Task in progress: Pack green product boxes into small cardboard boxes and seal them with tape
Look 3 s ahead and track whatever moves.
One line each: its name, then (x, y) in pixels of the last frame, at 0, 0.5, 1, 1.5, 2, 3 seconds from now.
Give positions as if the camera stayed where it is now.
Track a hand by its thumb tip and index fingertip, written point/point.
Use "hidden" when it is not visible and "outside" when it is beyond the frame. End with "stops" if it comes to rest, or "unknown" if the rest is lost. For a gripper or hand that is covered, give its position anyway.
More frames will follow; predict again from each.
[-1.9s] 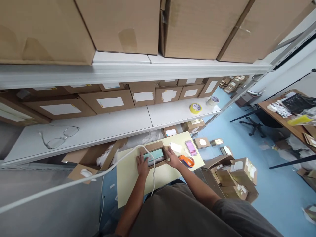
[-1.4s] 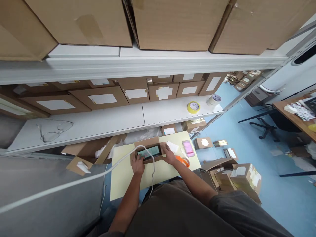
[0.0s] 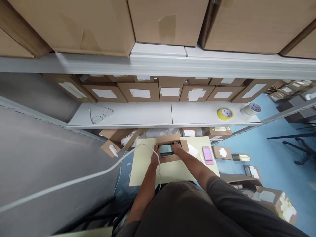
right hand: (171, 151)/(169, 145) (177, 153)/(174, 144) (178, 153)/(176, 143) (178, 153)/(174, 145) (179, 153)/(178, 144) (180, 154)/(180, 144)

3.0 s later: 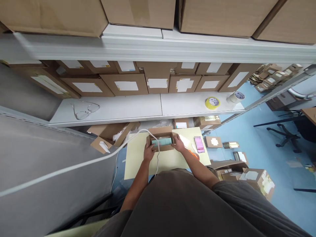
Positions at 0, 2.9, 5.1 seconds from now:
small brown cardboard box: (161, 140) outside (139, 202)
green product box: (162, 142) outside hidden
left hand: (156, 151)/(155, 144) outside (140, 225)/(141, 220)
right hand: (172, 145)/(172, 136) outside (152, 201)/(143, 194)

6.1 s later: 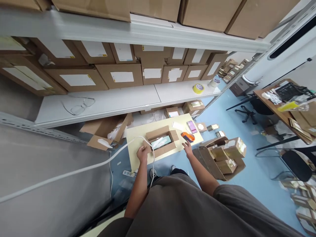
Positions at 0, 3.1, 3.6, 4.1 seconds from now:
orange and blue tape dispenser: (188, 137) (166, 135) stops
left hand: (149, 145)/(146, 143) (160, 135)/(157, 133) unknown
right hand: (182, 142)/(185, 139) (168, 138)/(169, 136) stops

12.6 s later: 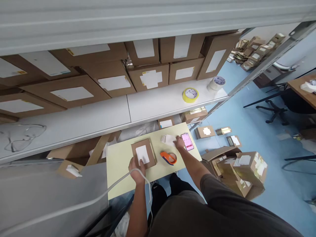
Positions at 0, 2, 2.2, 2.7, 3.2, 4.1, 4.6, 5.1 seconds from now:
white shipping label: (168, 139) hidden (151, 150) (150, 152) (154, 168) (163, 160) (163, 159) (162, 157)
right hand: (174, 142)/(175, 138) (163, 151)/(161, 150) (159, 159)/(159, 159) (154, 166)/(157, 167) (154, 167)/(156, 168) (165, 161)/(164, 161) stops

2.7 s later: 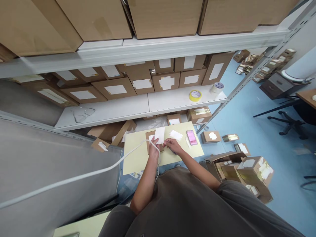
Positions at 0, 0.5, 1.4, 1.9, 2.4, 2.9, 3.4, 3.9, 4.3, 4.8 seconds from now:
white shipping label: (159, 135) (162, 142) (170, 138) (169, 137) (169, 136) (158, 132) (118, 142) (89, 162) (117, 144) (151, 144)
white label backing sheet: hidden hidden hidden hidden hidden (168, 134) (136, 138) (107, 141) hidden hidden
left hand: (159, 136)/(156, 135) (164, 141)/(163, 140) (171, 137)/(170, 137) (171, 136)/(169, 136) (170, 135)/(169, 136) (153, 130)/(153, 131) (111, 145)/(116, 148) (88, 164)/(95, 165) (122, 152)/(124, 152) (148, 141)/(148, 144)
right hand: (163, 142)/(164, 145) (163, 140)/(164, 143) (171, 136)/(170, 139) (169, 136)/(170, 138) (170, 136)/(171, 138) (173, 132)/(176, 135) (134, 137)/(139, 136) (106, 136)/(110, 138) (120, 149)/(124, 152) (152, 146)/(155, 148)

